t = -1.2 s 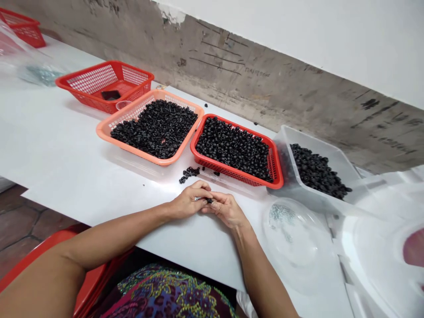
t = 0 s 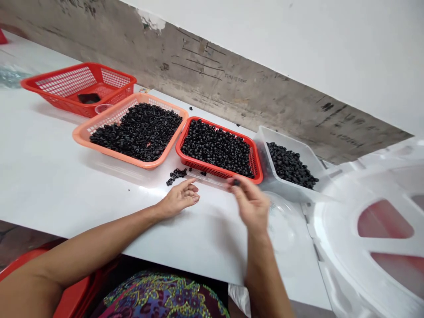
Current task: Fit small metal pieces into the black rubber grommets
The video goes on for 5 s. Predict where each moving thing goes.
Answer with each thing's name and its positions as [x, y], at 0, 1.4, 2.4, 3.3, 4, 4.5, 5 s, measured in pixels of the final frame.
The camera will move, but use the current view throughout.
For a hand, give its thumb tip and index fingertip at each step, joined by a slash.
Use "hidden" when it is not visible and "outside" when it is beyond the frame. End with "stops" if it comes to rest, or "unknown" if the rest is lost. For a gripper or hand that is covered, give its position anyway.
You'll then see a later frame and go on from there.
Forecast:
left hand: [198, 199]/[198, 180] [197, 203]/[199, 189] [191, 192]/[194, 184] [193, 199]/[200, 198] [193, 193]/[198, 183] [189, 190]/[192, 186] [192, 194]/[193, 190]
right hand: [233, 186]/[233, 175] [245, 192]/[247, 193] [224, 199]/[221, 195] [205, 156]/[210, 160] [197, 186]/[196, 192] [199, 188]/[198, 185] [197, 190]/[195, 188]

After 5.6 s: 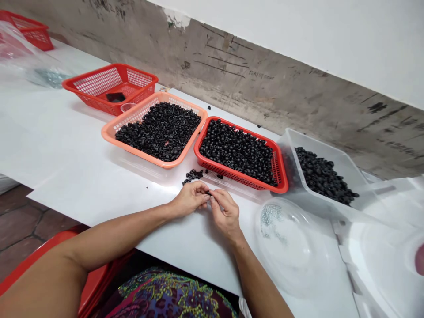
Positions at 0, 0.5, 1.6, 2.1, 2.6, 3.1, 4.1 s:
black rubber grommet: [207, 193] [213, 211] [210, 203] [210, 198] [211, 199] [210, 200] [207, 204]
left hand: [213, 198]/[209, 194] [212, 217]/[213, 211] [211, 207]/[211, 202] [212, 202]/[211, 197] [211, 202]/[212, 198] [208, 203]/[211, 202] [204, 205]/[210, 207]
right hand: [213, 200]/[207, 192] [218, 193]/[219, 199] [214, 197]/[213, 194] [217, 201]/[214, 199] [216, 202]/[214, 202] [217, 204]/[211, 204] [212, 207]/[209, 209]

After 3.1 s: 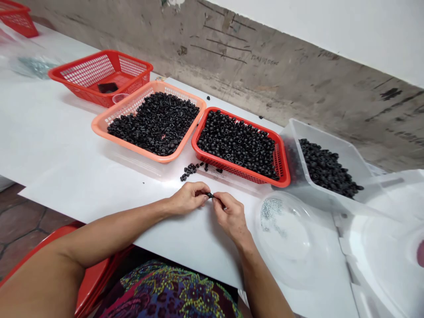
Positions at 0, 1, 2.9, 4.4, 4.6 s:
left hand: [207, 198]/[210, 197] [203, 201]/[209, 203] [207, 191]/[210, 182] [184, 171]/[192, 166] [180, 175]/[190, 171]
right hand: [216, 199]/[210, 199] [211, 202]/[208, 204] [331, 162]/[358, 145] [224, 179]/[221, 179] [223, 180]/[220, 178]

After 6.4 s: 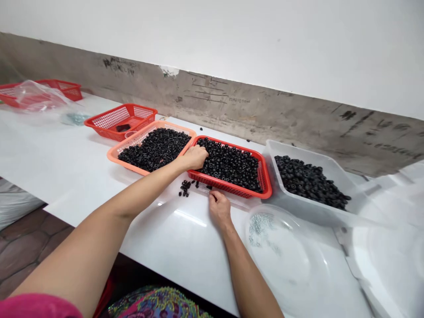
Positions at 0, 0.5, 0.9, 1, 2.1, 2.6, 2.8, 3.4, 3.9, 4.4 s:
black rubber grommet: hidden hidden [193, 198] [193, 198] [180, 180] [182, 182] [188, 190] [192, 197] stops
small black rubber insert: hidden hidden hidden hidden [184, 193] [184, 194] [196, 197] stops
left hand: [201, 160]/[205, 160] [209, 168]/[212, 167] [194, 201]/[195, 196] [194, 201]/[195, 196] [182, 182]/[181, 179] [183, 184]/[183, 181] [188, 194]/[189, 189] [192, 200]/[194, 195] stops
right hand: [211, 195]/[207, 193] [211, 194]/[207, 192] [209, 196]/[204, 194] [208, 197]/[203, 194] [191, 202]/[187, 195] [189, 202]/[184, 197] [198, 199]/[197, 194] [197, 199]/[200, 194] [199, 200]/[196, 195] [197, 202]/[196, 201]

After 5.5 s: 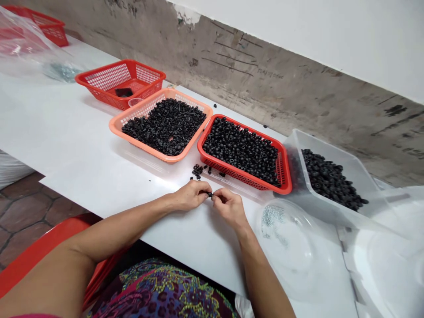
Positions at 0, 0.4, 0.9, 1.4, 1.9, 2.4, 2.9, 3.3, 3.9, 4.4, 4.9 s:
left hand: [207, 195]/[212, 197] [205, 197]/[209, 199] [211, 197]/[216, 202] [215, 200]/[220, 181] [218, 200]/[221, 193] [218, 197]/[222, 184] [212, 194]/[220, 191] [213, 195]/[218, 193] stops
right hand: [214, 197]/[212, 199] [212, 198]/[211, 202] [217, 198]/[211, 194] [216, 197]/[209, 187] [210, 198]/[203, 196] [221, 194]/[214, 185] [218, 195]/[211, 184] [218, 194]/[216, 189] [216, 199]/[208, 193] [219, 197]/[210, 192] [215, 198]/[206, 190]

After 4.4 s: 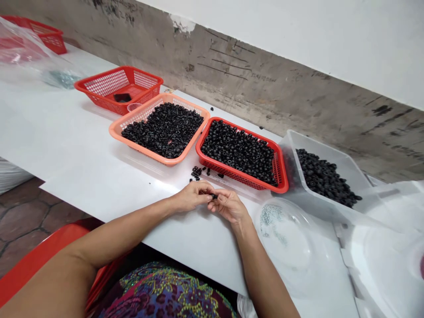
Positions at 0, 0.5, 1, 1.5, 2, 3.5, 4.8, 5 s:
black rubber grommet: [214, 196] [212, 196] [210, 195] [210, 197] [212, 194] [206, 185] [210, 189] [210, 188]
small black rubber insert: hidden hidden hidden hidden [213, 202] [216, 199] [223, 195] [219, 196]
left hand: [214, 198]/[217, 198] [212, 196]/[217, 196] [211, 192]/[216, 193] [210, 196]/[214, 194] [213, 194]/[215, 195] [209, 183]/[207, 182] [211, 191]/[211, 186] [211, 191]/[211, 186]
right hand: [218, 197]/[209, 193] [214, 198]/[205, 191] [214, 190]/[209, 188] [213, 198]/[207, 188] [215, 199]/[209, 186] [216, 193]/[214, 187] [225, 191]/[221, 185] [220, 191]/[217, 183]

